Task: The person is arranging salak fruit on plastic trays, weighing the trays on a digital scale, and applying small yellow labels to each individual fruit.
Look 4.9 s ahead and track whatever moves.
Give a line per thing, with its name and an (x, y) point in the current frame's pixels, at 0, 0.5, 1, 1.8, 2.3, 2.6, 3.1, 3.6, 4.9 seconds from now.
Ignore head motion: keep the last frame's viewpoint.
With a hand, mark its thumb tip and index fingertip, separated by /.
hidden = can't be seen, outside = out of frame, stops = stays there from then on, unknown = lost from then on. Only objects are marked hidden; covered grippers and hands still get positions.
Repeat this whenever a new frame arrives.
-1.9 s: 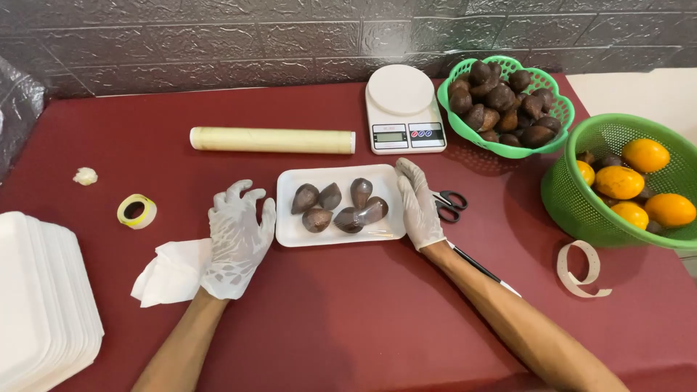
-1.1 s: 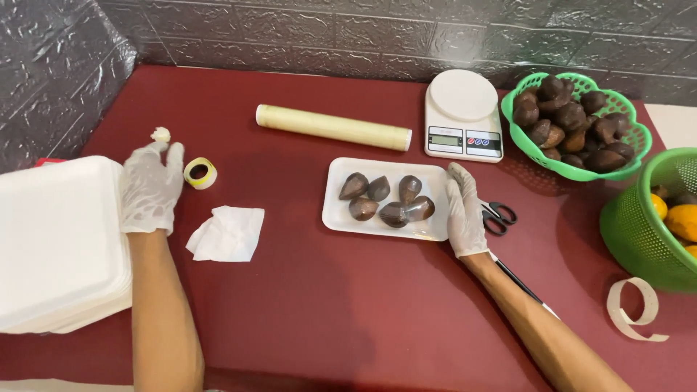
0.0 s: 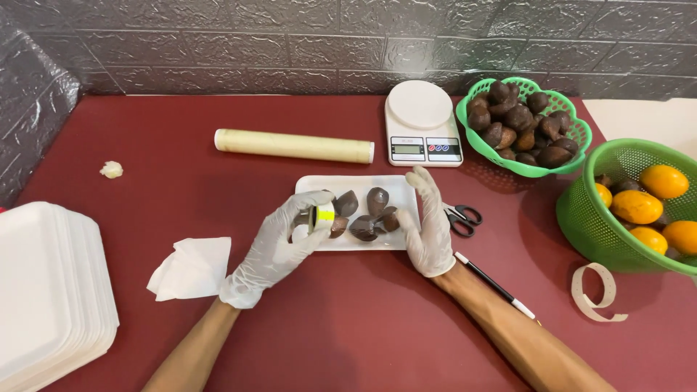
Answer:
roll of yellow labels: (321, 217) (352, 236) (355, 238) (355, 231) (347, 225) (337, 217) (334, 218) (329, 218) (366, 240)
left hand: (330, 232)/(326, 196) (362, 258)/(355, 207) (363, 250)/(356, 212) (351, 241)/(337, 202) (340, 233)/(327, 198) (334, 229)/(321, 193) (331, 226)/(322, 190) (324, 221)/(316, 185) (365, 248)/(366, 206)
right hand: (400, 208)/(410, 174) (348, 274)/(361, 218) (356, 269)/(366, 223) (359, 253)/(368, 216) (363, 244)/(373, 211) (376, 236)/(384, 210) (386, 231)/(392, 217) (367, 248)/(372, 236) (366, 259)/(392, 262)

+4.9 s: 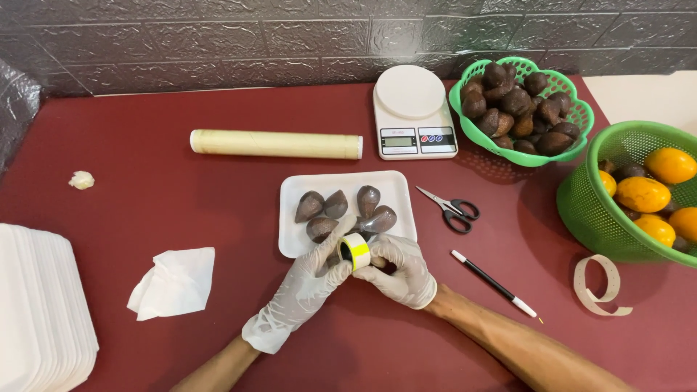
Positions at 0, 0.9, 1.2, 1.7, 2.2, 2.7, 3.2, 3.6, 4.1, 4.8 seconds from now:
roll of yellow labels: (354, 252) (334, 242) (331, 245) (342, 252) (349, 260) (353, 263) (356, 273) (360, 280) (356, 272) (355, 274)
black marker pen: (493, 283) (493, 283) (492, 276) (491, 265) (460, 242) (465, 204) (464, 209) (434, 250) (428, 257) (467, 184)
white pen cap: (524, 307) (524, 307) hidden hidden hidden hidden (437, 248) (380, 256) (379, 262) hidden
left hand: (353, 261)/(354, 211) (344, 259)/(333, 214) (338, 261)/(327, 218) (350, 268)/(338, 229) (358, 274)/(347, 236) (362, 278)/(351, 240) (365, 293)/(358, 262) (370, 296)/(366, 262) (369, 285)/(362, 245) (363, 291)/(360, 247)
right hand: (356, 270)/(385, 271) (365, 251)/(364, 235) (443, 252)/(450, 233) (496, 275)/(494, 260) (469, 250)/(453, 242) (464, 201)/(451, 209) (448, 187)/(431, 200) (397, 251)/(401, 239) (396, 257)/(393, 254) (466, 191)/(451, 188)

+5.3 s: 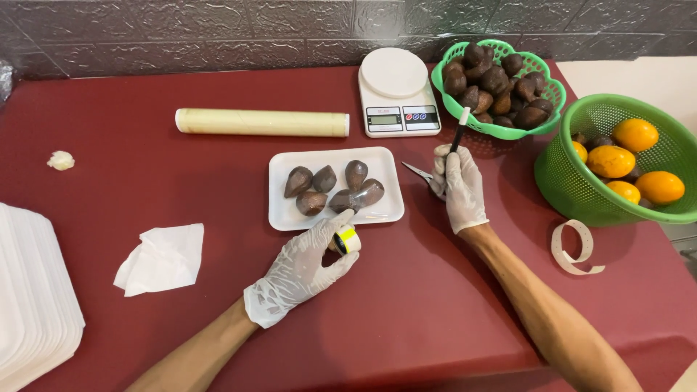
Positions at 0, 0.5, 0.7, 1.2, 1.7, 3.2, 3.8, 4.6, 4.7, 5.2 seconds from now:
black marker pen: (455, 145) (450, 152) (441, 173) (414, 218) (408, 224) (400, 230) (401, 230) (403, 227) stops
left hand: (354, 256)/(352, 214) (357, 256)/(354, 219) (361, 258)/(356, 228) (364, 254)/(359, 219) stops
right hand: (452, 151)/(438, 152) (448, 155)/(440, 154) (420, 185)/(426, 174) (380, 234)/(388, 222) (368, 241)/(371, 233) (363, 249)/(362, 243) (364, 248)/(363, 246) (368, 245)/(366, 242) (367, 247)/(366, 245) (369, 240)/(367, 240)

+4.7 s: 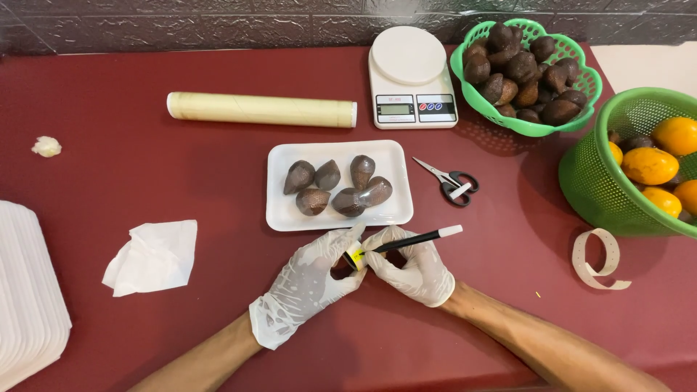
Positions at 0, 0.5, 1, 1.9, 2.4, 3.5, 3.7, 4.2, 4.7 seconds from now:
roll of yellow labels: (355, 257) (356, 256) (357, 257) (352, 251) (343, 238) (355, 245) stops
black marker pen: (411, 241) (415, 237) (417, 235) (458, 185) (432, 203) (436, 209) stops
left hand: (357, 259)/(366, 220) (360, 257)/(363, 222) (360, 258)/(364, 222) (357, 261)/(357, 212) (356, 253)/(346, 208) (360, 259)/(357, 229) (361, 260)/(361, 230) (362, 267)/(365, 236) (362, 261)/(360, 224)
right hand: (371, 256)/(369, 254) (373, 249)/(371, 250) (375, 248)/(375, 251) (435, 173)/(433, 168) (443, 175)/(434, 154) (368, 250)/(373, 228) (371, 246)/(377, 222) (361, 255)/(366, 224) (373, 242)/(372, 225)

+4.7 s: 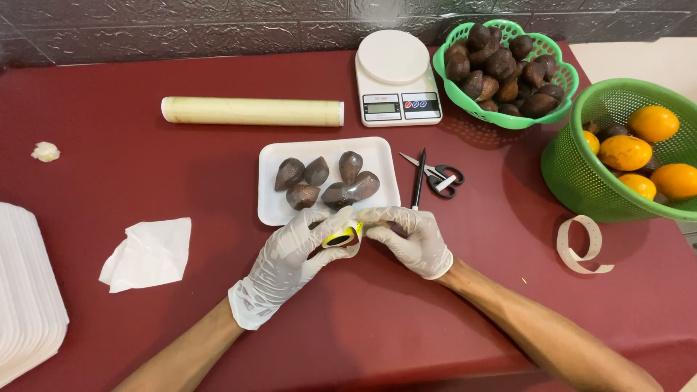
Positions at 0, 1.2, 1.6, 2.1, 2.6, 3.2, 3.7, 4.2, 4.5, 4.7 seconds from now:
roll of yellow labels: (342, 235) (352, 260) (352, 260) (352, 260) (352, 262) (351, 261) (351, 260) (331, 233) (334, 227) (336, 225)
small yellow label: (359, 229) (338, 172) (339, 171) (338, 171) (337, 171) (332, 172) (334, 171) stops
left hand: (351, 250)/(347, 213) (352, 282)/(358, 246) (352, 283)/(356, 248) (349, 277)/(363, 242) (349, 278)/(363, 241) (348, 276)/(362, 240) (349, 275)/(360, 239) (346, 251)/(334, 203) (340, 242)/(330, 197) (338, 239)/(328, 199)
right hand: (362, 231)/(360, 216) (339, 170)/(345, 162) (343, 167)/(344, 154) (355, 162)/(331, 165) (371, 167)/(342, 170) (340, 205)/(327, 168) (343, 208)/(338, 171) (346, 229)/(344, 209) (342, 238)/(346, 217) (345, 235)/(351, 213)

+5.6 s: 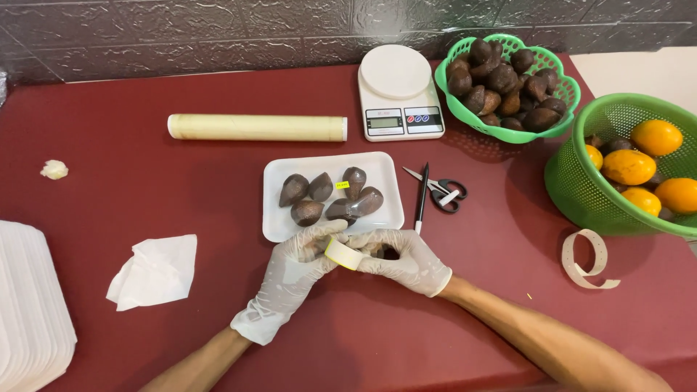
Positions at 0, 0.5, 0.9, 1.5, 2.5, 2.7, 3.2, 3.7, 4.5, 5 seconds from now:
roll of yellow labels: (344, 254) (346, 258) (354, 246) (348, 243) (231, 188) (232, 196) (239, 201) (228, 200) stops
small yellow label: (342, 185) (342, 185) (342, 185) (342, 185) (342, 185) (342, 185) (342, 185) (342, 185) (348, 200) (349, 212)
wrapped white tray of salak fruit: (332, 196) (332, 196) (332, 196) (332, 196) (332, 196) (332, 196) (332, 196) (333, 195) (337, 212) (339, 224)
left hand: (344, 256)/(340, 224) (350, 262)/(345, 226) (348, 267)/(349, 217) (341, 247)/(342, 216) (247, 187)/(226, 170) (242, 199)/(227, 174) (247, 195)/(241, 168) (259, 201)/(259, 189) (267, 213)/(264, 202) (265, 213)/(268, 215)
right hand: (350, 268)/(345, 244) (356, 272)/(353, 255) (358, 267)/(358, 255) (354, 265)/(353, 241) (362, 264)/(361, 256) (380, 234)/(380, 227) (407, 206)/(399, 189) (409, 203)/(400, 180) (404, 201)/(404, 186) (406, 201)/(402, 196)

